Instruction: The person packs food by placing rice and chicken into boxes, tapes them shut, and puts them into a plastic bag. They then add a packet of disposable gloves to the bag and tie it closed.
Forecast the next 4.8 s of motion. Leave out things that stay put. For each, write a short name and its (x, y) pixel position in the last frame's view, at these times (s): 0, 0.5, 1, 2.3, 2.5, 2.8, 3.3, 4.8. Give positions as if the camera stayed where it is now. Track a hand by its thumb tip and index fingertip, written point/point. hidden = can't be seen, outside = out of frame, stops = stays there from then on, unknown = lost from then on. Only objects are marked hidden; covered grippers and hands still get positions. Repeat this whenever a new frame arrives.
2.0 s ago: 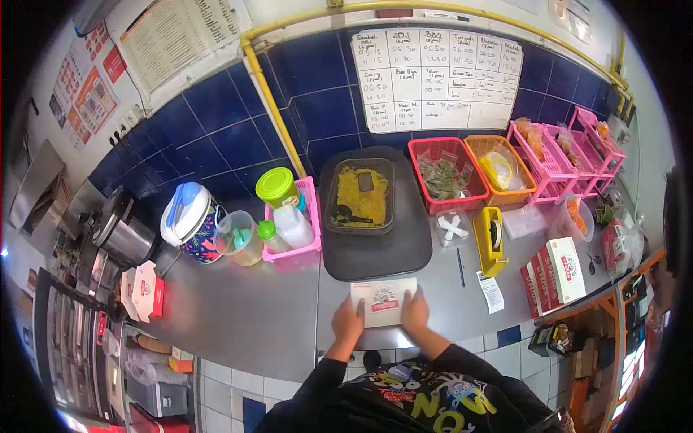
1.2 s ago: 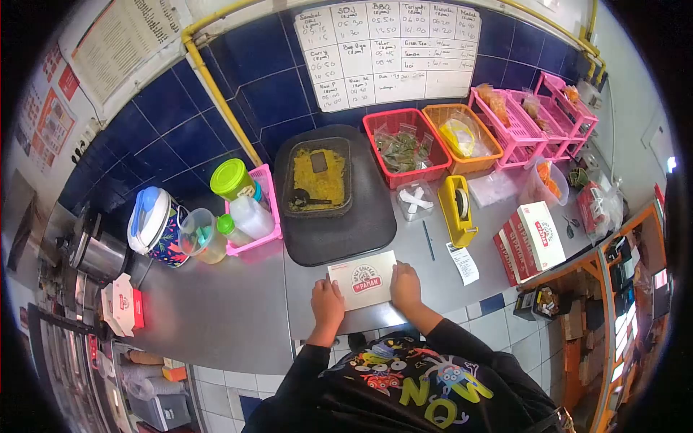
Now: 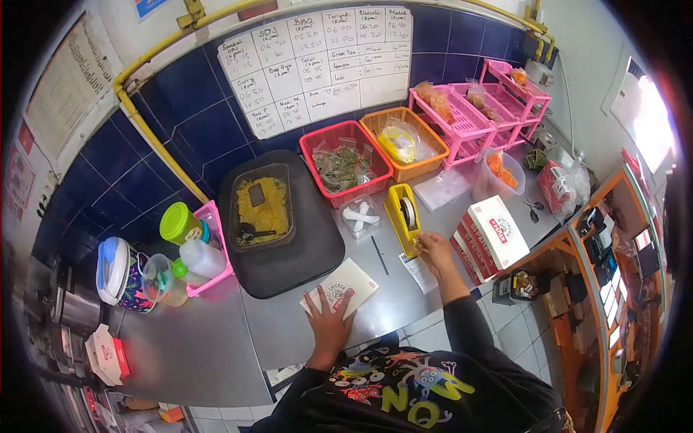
white and red takeaway box: (340, 292) (340, 293) (342, 292) (494, 213) (497, 211) (501, 202) hidden hidden
white and red takeaway box: (110, 355) (110, 355) (110, 355) (110, 355) (110, 355) (110, 355) (110, 355) (155, 347)
white and red takeaway box: (93, 357) (93, 357) (93, 357) (93, 357) (93, 357) (93, 357) (93, 357) (110, 364)
left hand: (354, 313)/(351, 292) (353, 313)/(349, 293) (352, 313)/(348, 292) (280, 343)/(276, 337) (285, 340)/(279, 335) (236, 378)/(226, 377) (143, 393)/(140, 400) (115, 364)/(109, 360)
right hand: (418, 236)/(417, 237) (433, 247)/(437, 247) (354, 311)/(357, 315) (489, 229)/(506, 188) (487, 222)/(507, 184) (486, 202)/(502, 162) (249, 305)/(241, 272) (154, 334)/(154, 330)

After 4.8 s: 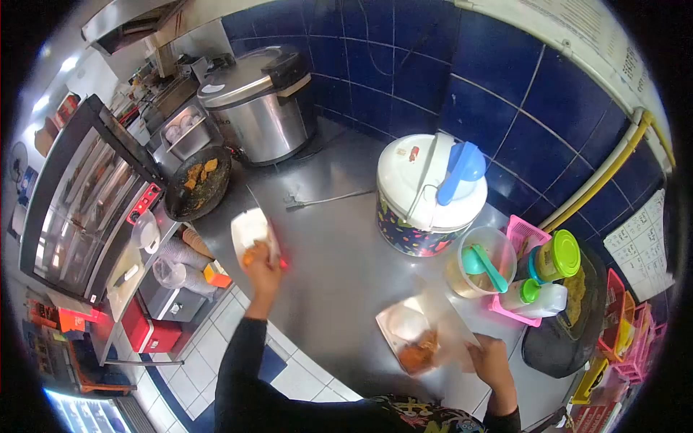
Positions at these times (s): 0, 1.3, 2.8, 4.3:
white and red takeaway box: (420, 333) (537, 395) (553, 401) (556, 392)
white and red takeaway box: (257, 240) (508, 368) stops
left hand: (272, 256)/(266, 241) (542, 402)/(537, 391) (544, 421)/(559, 411) (554, 410)/(565, 402)
right hand: (470, 344)/(469, 336) (562, 402)/(569, 392) (566, 411)/(581, 396) (554, 409)/(548, 412)

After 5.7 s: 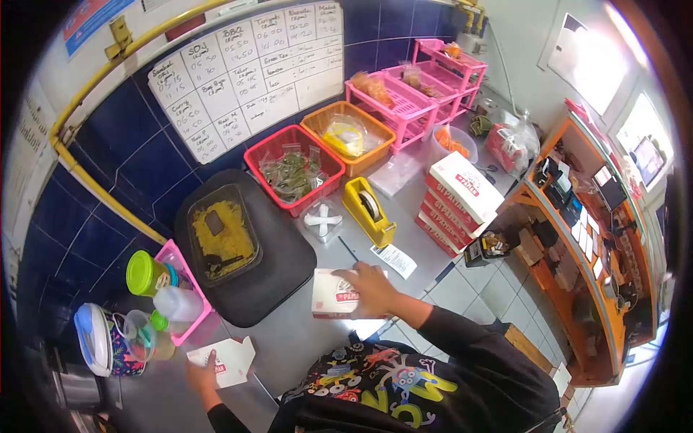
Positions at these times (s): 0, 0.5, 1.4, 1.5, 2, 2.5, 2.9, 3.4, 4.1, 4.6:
white and red takeaway box: (341, 293) (465, 159) (470, 172) stops
white and red takeaway box: (222, 363) (269, 347) (314, 327) (310, 326) (309, 322) stops
left hand: (214, 355)/(190, 357) (258, 348)/(242, 361) (277, 334)/(284, 344) (267, 327)/(282, 339) (279, 333)/(285, 338) (271, 324)/(276, 335) (263, 321)/(278, 331) (291, 337)/(272, 334) (289, 335)/(266, 330) (264, 346)/(251, 339)
right hand: (350, 314)/(336, 275) (466, 180)/(477, 143) (322, 294)/(333, 293) (320, 288)/(333, 295) (326, 288)/(334, 297) (320, 283)/(328, 286) (318, 283)/(328, 285) (329, 292)/(330, 290) (329, 293)/(329, 286) (344, 291)/(347, 289)

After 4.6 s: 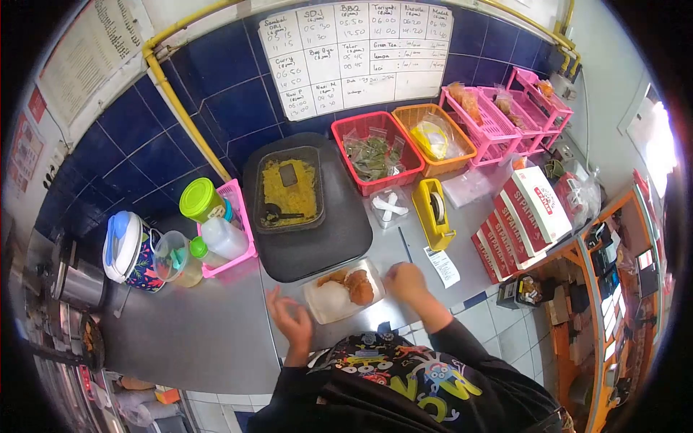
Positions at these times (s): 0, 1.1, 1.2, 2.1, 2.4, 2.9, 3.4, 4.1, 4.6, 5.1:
white and red takeaway box: (343, 291) (345, 293) (344, 292) (353, 286) (368, 275) (372, 268) stops
white paper receipt: (442, 266) (442, 266) (442, 266) (442, 266) (442, 266) (442, 266) (442, 266) (441, 262) (425, 272) (376, 272)
left hand: (295, 303)/(286, 292) (306, 285)/(312, 291) (309, 290)/(310, 294) (360, 310)/(364, 288) (375, 299)/(381, 281) (378, 293)/(384, 275) (375, 292)/(377, 274) (373, 295)/(377, 286) (402, 295)/(406, 293) (378, 269)/(371, 253)
right hand: (390, 277)/(393, 277) (366, 267)/(374, 272) (367, 272)/(374, 278) (387, 274)/(388, 249) (444, 226)/(443, 226) (449, 250)/(449, 252) (379, 288)/(378, 294) (449, 266)/(463, 260) (427, 271)/(437, 258) (445, 223)/(442, 231)

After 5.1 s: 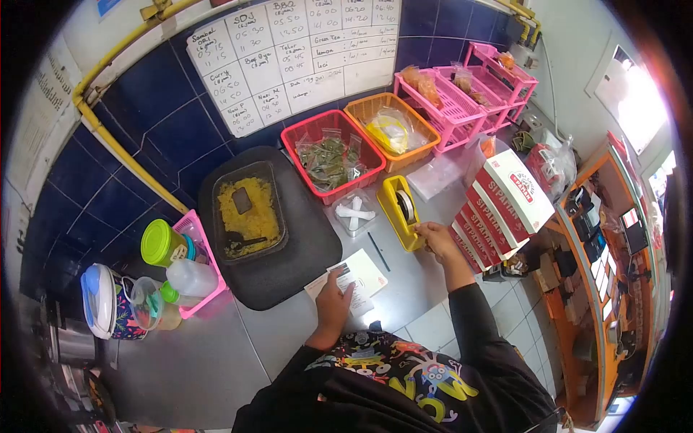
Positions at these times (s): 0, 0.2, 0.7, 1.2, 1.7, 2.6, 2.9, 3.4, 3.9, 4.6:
white paper receipt: (351, 288) (348, 287) (348, 280) (347, 280) (350, 279) (351, 280) (345, 276) (362, 276) hidden hidden
left hand: (352, 286)/(342, 270) (347, 287)/(341, 277) (356, 295)/(338, 270) (368, 311)/(337, 273) (362, 303)/(335, 272) (355, 303)/(336, 272) (357, 303)/(336, 271) (384, 296)/(375, 273) (560, 308)/(569, 285) (631, 183)/(632, 178)
right hand: (416, 224)/(414, 232) (423, 230)/(419, 237) (409, 265)/(410, 265) (360, 281)/(369, 268) (417, 223)/(420, 227) (402, 263)/(403, 261) (345, 301)/(350, 292) (426, 293)/(436, 300) (600, 305)/(592, 286) (621, 275)/(616, 268)

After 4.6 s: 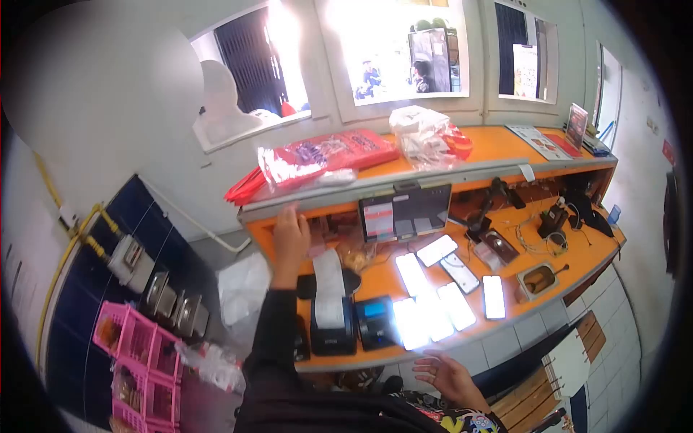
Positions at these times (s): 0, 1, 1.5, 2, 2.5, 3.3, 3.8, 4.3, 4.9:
clear plastic bag: (330, 176) (320, 181) (319, 174) (292, 137) (368, 282) (335, 116) outside outside outside
left hand: (302, 216)/(297, 204) (305, 188)/(304, 176) (305, 164)/(301, 164) (242, 116)/(259, 120) (367, 380)/(365, 380) outside outside outside outside
right hand: (443, 355)/(424, 354) (427, 286)/(415, 289) (435, 297)/(421, 301) (442, 296)/(427, 297) (390, 331)/(374, 305) (358, 63)/(354, 55) outside outside unknown

